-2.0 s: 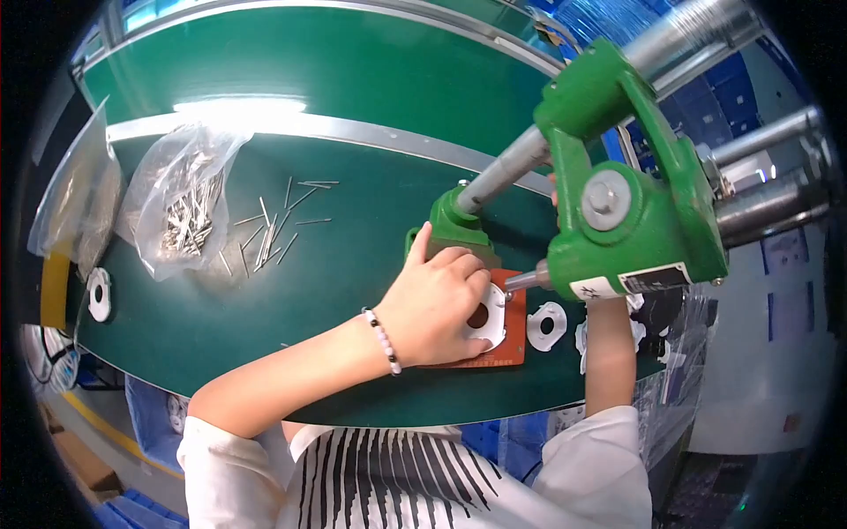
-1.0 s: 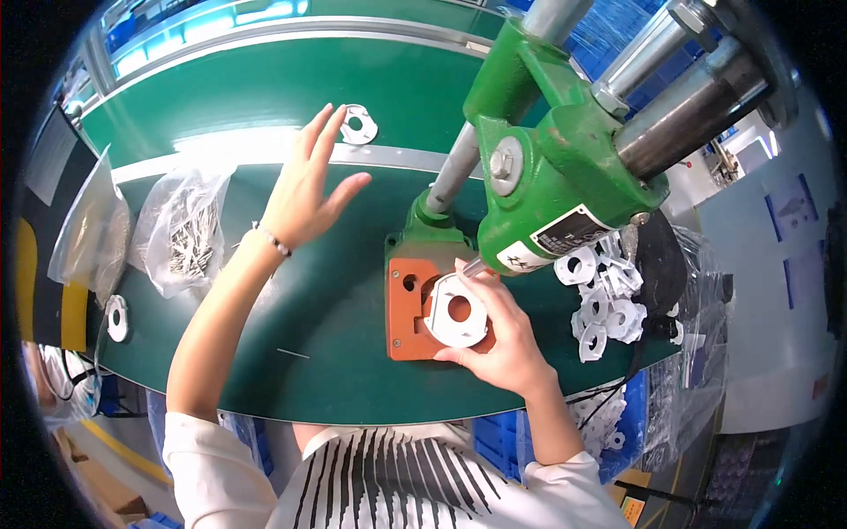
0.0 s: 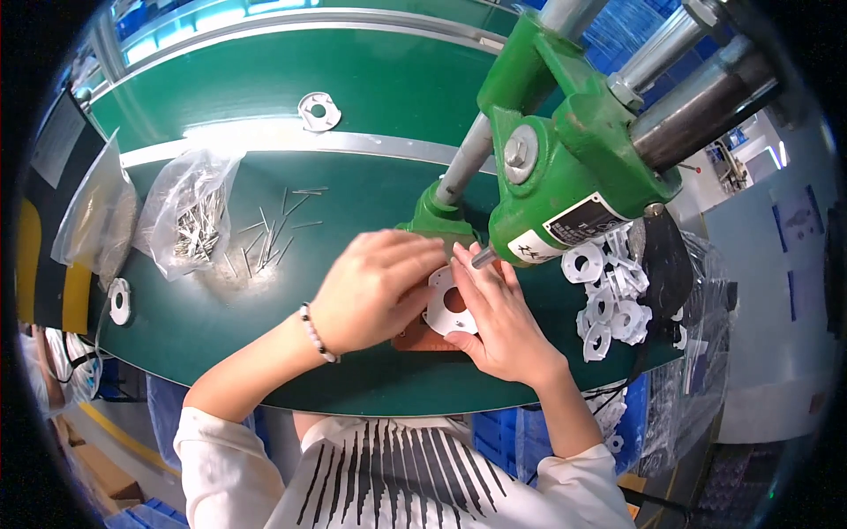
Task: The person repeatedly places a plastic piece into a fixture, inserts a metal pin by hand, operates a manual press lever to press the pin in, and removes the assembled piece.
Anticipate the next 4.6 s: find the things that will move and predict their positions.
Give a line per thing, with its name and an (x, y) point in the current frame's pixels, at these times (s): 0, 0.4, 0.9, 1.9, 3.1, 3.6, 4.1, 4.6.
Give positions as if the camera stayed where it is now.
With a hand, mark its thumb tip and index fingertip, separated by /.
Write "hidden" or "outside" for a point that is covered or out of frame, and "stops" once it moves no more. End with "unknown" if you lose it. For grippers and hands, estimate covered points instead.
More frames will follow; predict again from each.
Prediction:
thin metal pin: (295, 339) (295, 339) (322, 318) (460, 343) (467, 267) (468, 267) (464, 269) hidden
left hand: (426, 287)/(439, 258) (303, 267)/(308, 236) (321, 328)/(319, 318) (445, 344)/(443, 334) (446, 265)/(462, 253) (446, 269)/(462, 254) (451, 269)/(458, 258) (448, 279)/(457, 250)
right hand: (445, 335)/(455, 264) (437, 352)/(455, 256) (536, 396)/(543, 344) (454, 365)/(469, 344) (433, 350)/(456, 305) (432, 351)/(457, 304) (489, 356)/(510, 309) (655, 116)/(641, 129)

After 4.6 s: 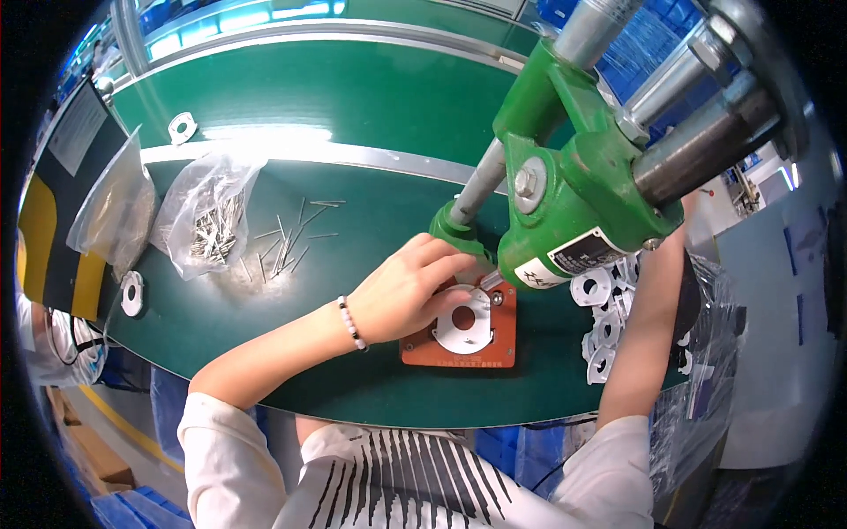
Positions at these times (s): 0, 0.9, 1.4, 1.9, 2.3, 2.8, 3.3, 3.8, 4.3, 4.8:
white plastic ring piece: (463, 319) (463, 319) (463, 319) (466, 317) (460, 289) (403, 131) (263, 111) stops
white plastic ring piece: (590, 287) (590, 287) (590, 287) (590, 287) (590, 287) (590, 287) (601, 284) (492, 356) (478, 320) (475, 324)
press lever with red knob: hidden hidden (604, 344) (749, 170) hidden hidden hidden hidden hidden hidden
left hand: (461, 298)/(471, 271) (453, 365)/(443, 273) (447, 362)/(440, 273) (462, 312)/(460, 280) (455, 268)/(451, 256) (395, 120)/(382, 121) (379, 151)/(366, 115) (480, 386)/(488, 310) (462, 315)/(474, 273) (455, 348)/(472, 298)

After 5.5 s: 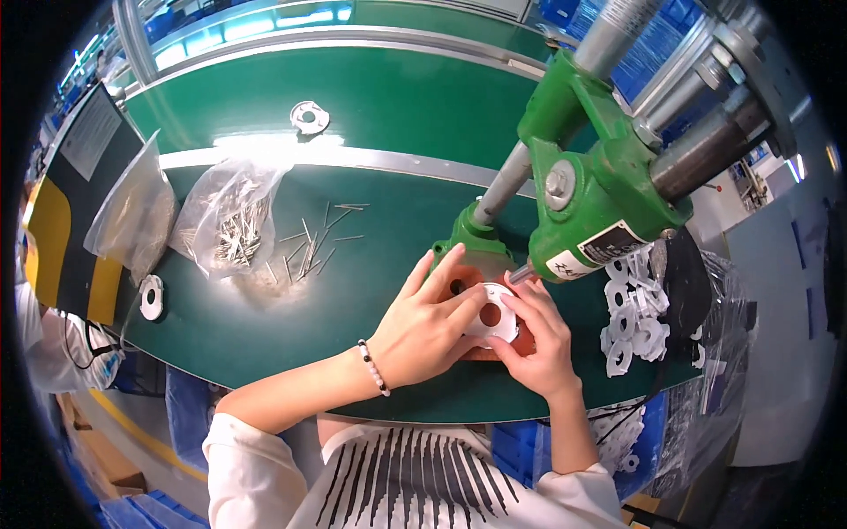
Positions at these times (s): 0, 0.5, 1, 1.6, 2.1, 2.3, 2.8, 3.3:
thin metal pin: hidden (328, 258) (487, 371) (502, 290) (501, 288) (500, 289) (503, 286) (514, 291)
left hand: (480, 342)/(489, 295) (328, 268)/(322, 258) (456, 371)/(457, 363) (467, 363)/(482, 344) unknown
right hand: (494, 337)/(504, 303) (529, 345)/(539, 319) (485, 397)/(496, 368) (500, 283)/(504, 281) (500, 287)/(504, 282) (499, 287)/(504, 283) (496, 295)/(508, 281) (628, 158)/(617, 141)

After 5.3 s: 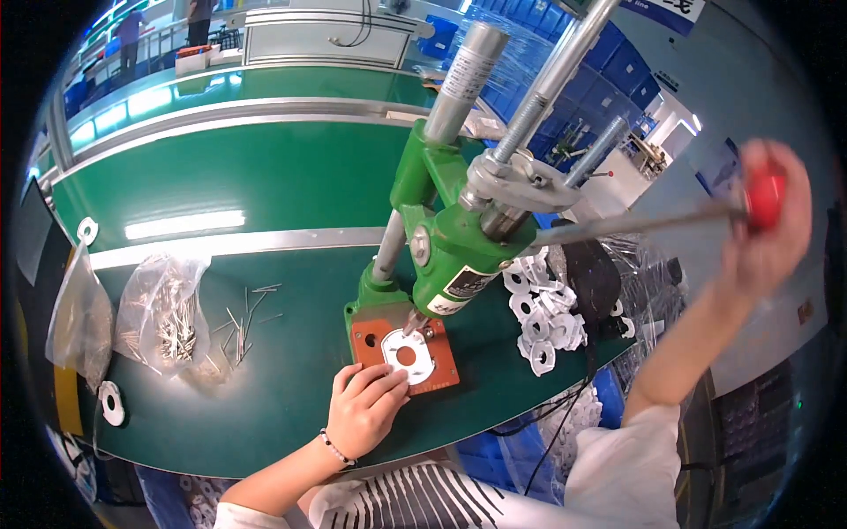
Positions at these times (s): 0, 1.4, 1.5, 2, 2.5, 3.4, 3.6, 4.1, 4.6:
white plastic ring piece: (406, 356) (399, 355) (413, 354) (325, 301) (225, 227) stops
white plastic ring piece: hidden hidden hidden (534, 330) (541, 334) (416, 359) (405, 355) stops
right hand: (773, 171)/(768, 139) (446, 233)/(435, 216) (484, 233)/(473, 228) (522, 336)/(552, 313) (533, 328)/(541, 314) (428, 376)/(424, 351) (407, 382)/(408, 363) (396, 389)/(398, 351) (439, 419)/(445, 393)

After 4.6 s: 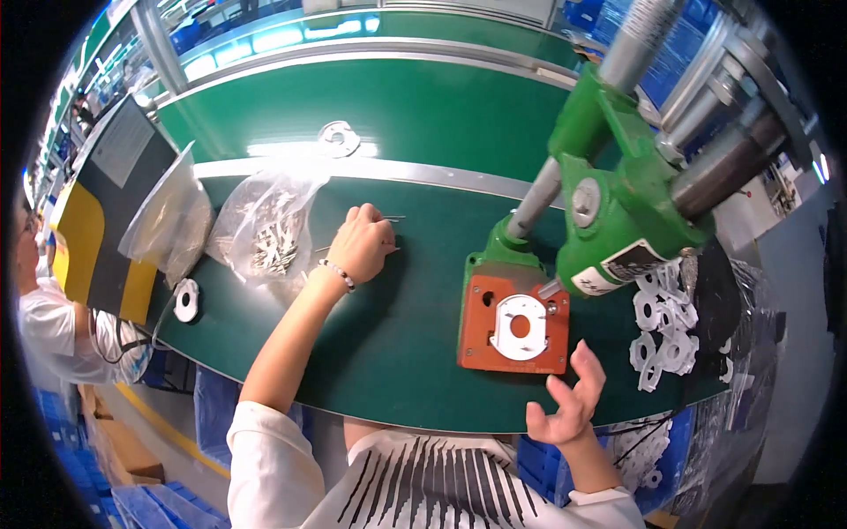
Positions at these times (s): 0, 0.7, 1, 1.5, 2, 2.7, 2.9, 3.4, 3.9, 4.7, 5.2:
white plastic ring piece: (520, 327) (520, 327) (520, 327) (520, 327) (520, 327) (520, 327) (520, 327) (520, 327) (520, 327) (519, 322) (483, 338)
thin metal pin: (393, 249) (527, 290) (528, 290) (529, 291) (529, 294) (529, 298) (529, 298) (529, 298) hidden hidden hidden
left hand: (385, 246)/(384, 237) (513, 290)/(518, 281) (512, 292)/(520, 283) (511, 292)/(519, 283) (499, 291)/(511, 283) (502, 303)/(510, 275) (466, 303)/(473, 271) (494, 376)/(490, 332) (483, 371)/(475, 329) (515, 364)/(525, 330) (454, 361)/(460, 360)
right hand: (524, 405)/(544, 379) (505, 373)/(523, 336) (505, 374)/(521, 337) (504, 374)/(520, 337) (558, 379)/(578, 354) (684, 333)/(721, 318) (702, 136)/(702, 123) (618, 100)/(604, 92) unknown

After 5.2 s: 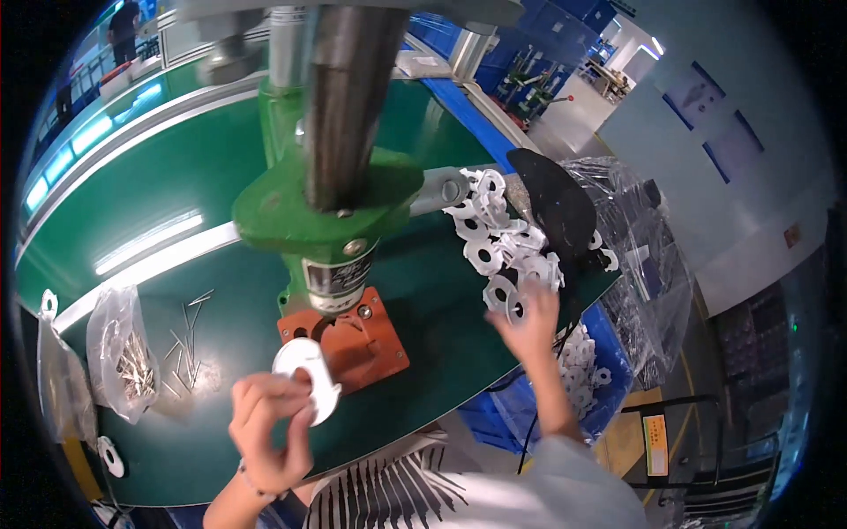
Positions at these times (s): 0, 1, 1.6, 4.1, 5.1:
white plastic ring piece: (306, 380) (183, 374) (202, 374) hidden (236, 189)
white plastic ring piece: (500, 295) (377, 355) (383, 373) (348, 336) (356, 343)
left hand: (303, 408)/(303, 407) (191, 392)/(191, 394) (210, 393)/(209, 393) unknown
right hand: (507, 301)/(523, 283) (367, 341)/(357, 318) (399, 388)/(394, 373) (361, 371)/(351, 332) (370, 368)/(347, 314)

